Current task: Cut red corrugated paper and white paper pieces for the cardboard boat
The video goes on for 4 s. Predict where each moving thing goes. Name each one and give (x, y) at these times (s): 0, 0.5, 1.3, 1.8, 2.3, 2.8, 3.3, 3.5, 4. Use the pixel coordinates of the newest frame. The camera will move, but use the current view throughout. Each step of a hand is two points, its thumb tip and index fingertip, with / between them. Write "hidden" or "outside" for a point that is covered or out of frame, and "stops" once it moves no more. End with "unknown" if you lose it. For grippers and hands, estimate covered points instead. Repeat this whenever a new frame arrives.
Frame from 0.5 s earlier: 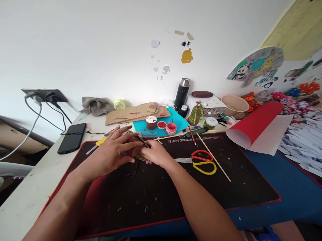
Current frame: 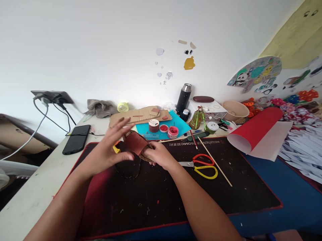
left hand: (135, 152)/(134, 125) (125, 134)/(135, 128) (124, 139)/(133, 128) (125, 137)/(130, 127) (125, 137)/(127, 128) (124, 140)/(128, 128) (124, 140)/(128, 129) (124, 140)/(128, 129) (124, 135)/(124, 126)
right hand: (140, 150)/(142, 151) (142, 149)/(143, 150) (139, 154)/(143, 153) (138, 154)/(140, 154) (139, 153)/(140, 154) (137, 155)/(140, 155) (137, 155)/(141, 154) (137, 155)/(140, 155) (138, 150)/(139, 151)

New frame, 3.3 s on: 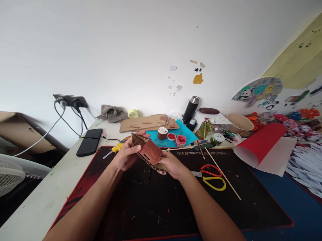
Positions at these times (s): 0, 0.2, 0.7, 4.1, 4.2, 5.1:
cardboard boat with reddish-brown canopy: (149, 153) (149, 153) (146, 149) (138, 160) (137, 159) (152, 138)
right hand: (150, 161)/(152, 160) (150, 161)/(151, 161) (151, 156)/(150, 157) (151, 152)/(150, 153) (151, 151)/(148, 151) (170, 137)/(167, 146)

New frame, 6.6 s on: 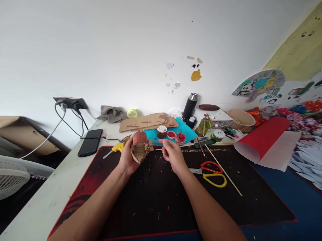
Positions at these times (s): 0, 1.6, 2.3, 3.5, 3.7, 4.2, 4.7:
right hand: (162, 139)/(159, 143) (146, 152)/(150, 147) (153, 145)/(153, 142) (143, 158)/(149, 149) (142, 159)/(148, 149) (141, 159)/(148, 149) (142, 159)/(147, 147)

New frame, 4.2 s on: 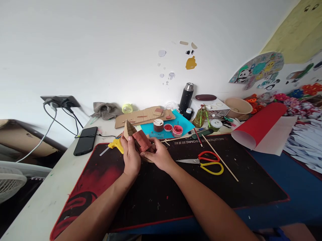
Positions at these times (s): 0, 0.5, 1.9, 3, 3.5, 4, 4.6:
cardboard boat with reddish-brown canopy: (140, 142) (140, 142) (147, 143) (146, 145) (129, 138) (132, 139) (139, 142)
left hand: (128, 135)/(129, 130) (124, 132)/(128, 127) (146, 139)/(150, 129) (145, 137)/(147, 129) (125, 129)/(135, 126) (129, 131)/(136, 128) (136, 132)/(144, 133)
right hand: (138, 154)/(144, 143) (139, 153)/(143, 141) (148, 144)/(147, 148) (150, 141)/(148, 145) (152, 140)/(148, 143) (151, 145)/(147, 147) (149, 144)/(145, 136)

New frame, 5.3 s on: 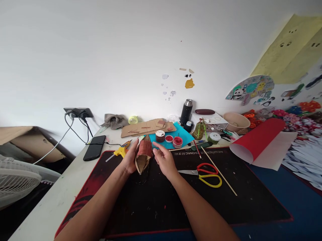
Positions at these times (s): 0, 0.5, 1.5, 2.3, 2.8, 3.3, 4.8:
cardboard boat with reddish-brown canopy: (144, 152) (144, 154) (145, 156) stops
left hand: (140, 140)/(149, 142) (144, 143)/(152, 145) (145, 144)/(153, 146) (145, 145)/(153, 150) (145, 145)/(154, 150) unknown
right hand: (153, 148)/(151, 142) (152, 148)/(150, 143) (154, 147)/(151, 146) (154, 147)/(154, 150) stops

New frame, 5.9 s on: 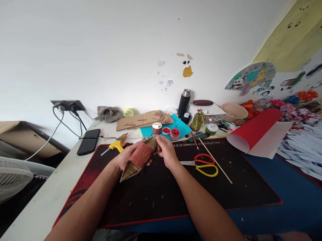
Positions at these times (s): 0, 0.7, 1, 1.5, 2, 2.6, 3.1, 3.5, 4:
cardboard boat with reddish-brown canopy: (140, 156) (149, 139) (145, 140) (146, 139) (149, 136) (146, 136) stops
left hand: (143, 140)/(152, 149) (128, 131)/(137, 129) (136, 137)/(137, 132) (136, 135)/(138, 135) (142, 143)/(137, 135) (141, 143)/(136, 134) (139, 147)/(136, 140) (142, 146)/(137, 139) (144, 143)/(137, 130)
right hand: (156, 135)/(154, 139) (164, 133)/(167, 139) (161, 133)/(163, 138) (162, 132)/(164, 139) (164, 131)/(164, 135) (152, 140)/(151, 138) (150, 144)/(150, 145) (150, 144)/(154, 143) (150, 143)/(150, 143)

